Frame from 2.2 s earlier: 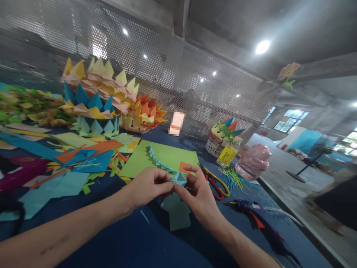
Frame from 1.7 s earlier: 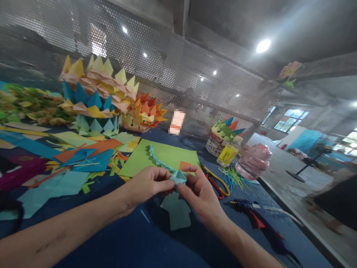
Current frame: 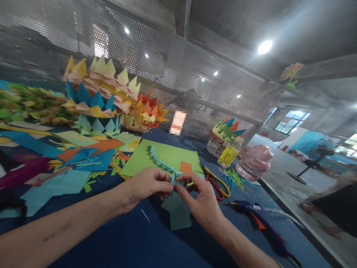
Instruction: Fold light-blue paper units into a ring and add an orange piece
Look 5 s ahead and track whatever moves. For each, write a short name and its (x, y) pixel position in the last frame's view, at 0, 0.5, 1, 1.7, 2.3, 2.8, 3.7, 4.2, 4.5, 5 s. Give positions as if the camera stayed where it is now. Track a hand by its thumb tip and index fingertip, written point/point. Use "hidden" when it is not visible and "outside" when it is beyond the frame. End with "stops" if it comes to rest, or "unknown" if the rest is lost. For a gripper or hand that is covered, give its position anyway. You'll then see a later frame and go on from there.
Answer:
left hand: (178, 188)/(171, 192) (177, 188)/(173, 192) (183, 177)/(177, 190) (177, 185)/(169, 193) (173, 179)/(165, 187) (185, 183)/(179, 188) (176, 186)/(173, 187) (176, 187)/(173, 187) (176, 185)/(172, 185) (179, 183)/(175, 183)
right hand: (177, 185)/(175, 182) (178, 186)/(176, 186) (180, 187)/(175, 189) (175, 187)/(181, 173) (180, 182)/(181, 176) (182, 180)/(184, 178) (179, 184)/(174, 178) (179, 185)/(176, 181) (180, 184)/(180, 176) (178, 184)/(178, 181)

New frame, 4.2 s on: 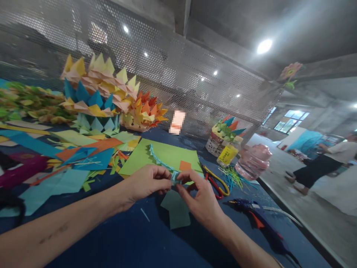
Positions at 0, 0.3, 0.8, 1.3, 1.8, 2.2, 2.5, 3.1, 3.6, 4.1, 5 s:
left hand: (176, 185)/(172, 186) (176, 184)/(172, 184) (178, 182)/(175, 182) (179, 181)/(176, 182) (180, 184)/(176, 188) (178, 187)/(175, 190) (181, 180)/(177, 188) (182, 184)/(173, 189) (178, 178)/(169, 183) (179, 176)/(173, 179) (180, 177)/(174, 178)
right hand: (178, 184)/(176, 180) (179, 183)/(179, 175) (177, 183)/(178, 180) (178, 183)/(178, 181) (177, 183)/(177, 180) (178, 185)/(177, 186) (181, 186)/(176, 185) (176, 185)/(185, 171) (181, 175)/(179, 176) (182, 173)/(182, 183) (182, 175)/(183, 180)

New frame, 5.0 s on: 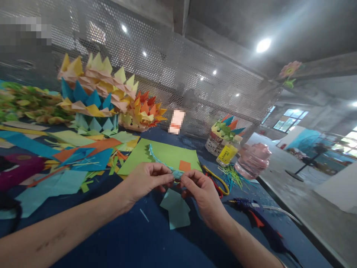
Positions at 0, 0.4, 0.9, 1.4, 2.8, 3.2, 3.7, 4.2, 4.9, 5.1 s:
folded light-blue paper unit: (177, 176) (176, 176) (176, 177) (176, 182) (175, 178) (175, 182) (176, 183) (176, 180) (175, 188) (175, 183)
left hand: (179, 177)/(173, 178) (175, 178)/(171, 176) (176, 180)/(170, 174) (176, 185)/(175, 179) (176, 180)/(173, 178) (176, 185)/(175, 182) (178, 182)/(176, 185) (179, 184)/(173, 181) (176, 191)/(170, 184) (178, 187)/(173, 178)
right hand: (181, 175)/(183, 180) (177, 182)/(183, 181) (175, 182)/(178, 176) (174, 186)/(179, 186) (178, 181)/(177, 182) (176, 185)/(177, 183) (176, 185)/(178, 185) (177, 184)/(180, 176) (170, 191)/(178, 195) (174, 187)/(180, 190)

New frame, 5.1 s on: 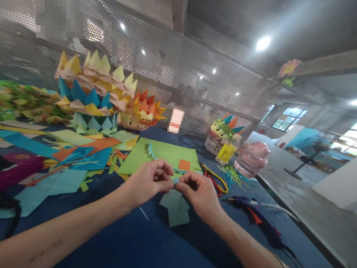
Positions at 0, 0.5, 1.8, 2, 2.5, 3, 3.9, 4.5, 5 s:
folded light-blue paper unit: (175, 182) (173, 183) (175, 202) stops
chain of light-blue paper units: (155, 157) (155, 157) (155, 157) (155, 157) (155, 157) (159, 162) (150, 169) stops
dark blue hot glue gun: (256, 211) (256, 211) (256, 211) (256, 209) (255, 211) (279, 205) (222, 189) (216, 195) (218, 196)
left hand: (177, 185)/(172, 176) (176, 183)/(168, 189) (177, 175)/(179, 177) (181, 176)/(188, 176) (187, 174)/(196, 172) (187, 173)/(192, 173) (178, 185)/(179, 191) (180, 186)/(180, 196) (181, 186)/(180, 195)
right hand: (173, 185)/(179, 188) (172, 183)/(176, 187) (214, 205)/(208, 206) (261, 211)/(262, 210) (265, 224)/(270, 232) (278, 219)/(270, 207) (219, 195)/(222, 196) (221, 199)/(219, 197) (225, 200)/(222, 205)

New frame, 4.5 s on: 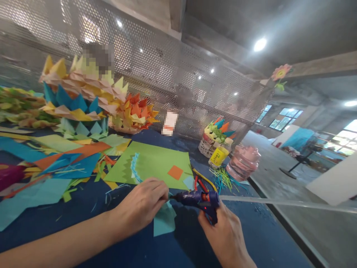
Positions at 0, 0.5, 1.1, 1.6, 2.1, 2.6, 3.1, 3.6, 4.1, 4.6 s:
folded light-blue paper unit: (161, 210) (161, 210) (161, 210) (161, 210) (161, 210) (161, 210) (167, 195) (167, 191) (166, 192) (165, 193)
chain of light-blue paper units: (137, 178) (136, 177) (135, 176) (130, 174) (123, 173) (121, 174) (122, 169) (125, 170) stops
dark blue hot glue gun: (203, 202) (203, 203) (204, 203) (240, 200) (245, 216) (241, 217) stops
left hand: (166, 194)/(165, 204) (166, 194)/(165, 204) (165, 192)/(165, 202) (163, 189)/(161, 195) (159, 188)/(159, 193) (156, 186)/(158, 192) (154, 184)/(155, 190) (155, 187)/(157, 193) (156, 187)/(158, 193) (155, 190)/(157, 196)
right hand: (207, 207)/(205, 204) (209, 208)/(207, 213) (211, 207)/(208, 211) (230, 205)/(242, 206) (245, 221)/(252, 220) (171, 207)/(171, 211) (168, 199)/(171, 201) (171, 193)/(172, 195) (171, 195)/(171, 198) (170, 197)/(169, 201)

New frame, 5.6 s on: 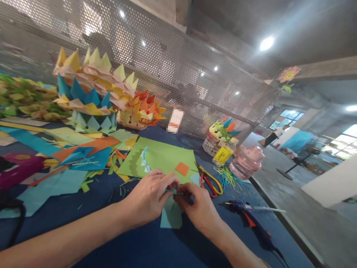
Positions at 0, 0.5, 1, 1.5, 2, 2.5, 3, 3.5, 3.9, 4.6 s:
folded light-blue paper unit: (175, 191) (173, 191) (177, 181) hidden hidden hidden hidden hidden hidden hidden
chain of light-blue paper units: (148, 168) (145, 170) (140, 161) (147, 164) stops
light-blue paper square: (168, 199) (168, 199) (168, 199) (168, 198) (173, 187) (172, 183) (176, 185) (177, 187) (178, 185) (182, 183)
left hand: (170, 189)/(177, 189) (172, 192)/(178, 190) (168, 175)/(167, 180) (171, 170)/(180, 168) (176, 188)/(172, 189) (176, 183)/(173, 185) (176, 187)/(175, 182) (183, 191)/(181, 189) (183, 188)/(174, 194) (183, 186)/(172, 195)
right hand: (177, 196)/(177, 194) (178, 195)/(177, 196) (184, 187)/(181, 183) (172, 199)/(178, 194) (179, 188)/(180, 195) (184, 187)/(183, 175) (176, 194)/(177, 192) (182, 186)/(187, 189) (183, 185)/(188, 189) (183, 185)/(189, 177)

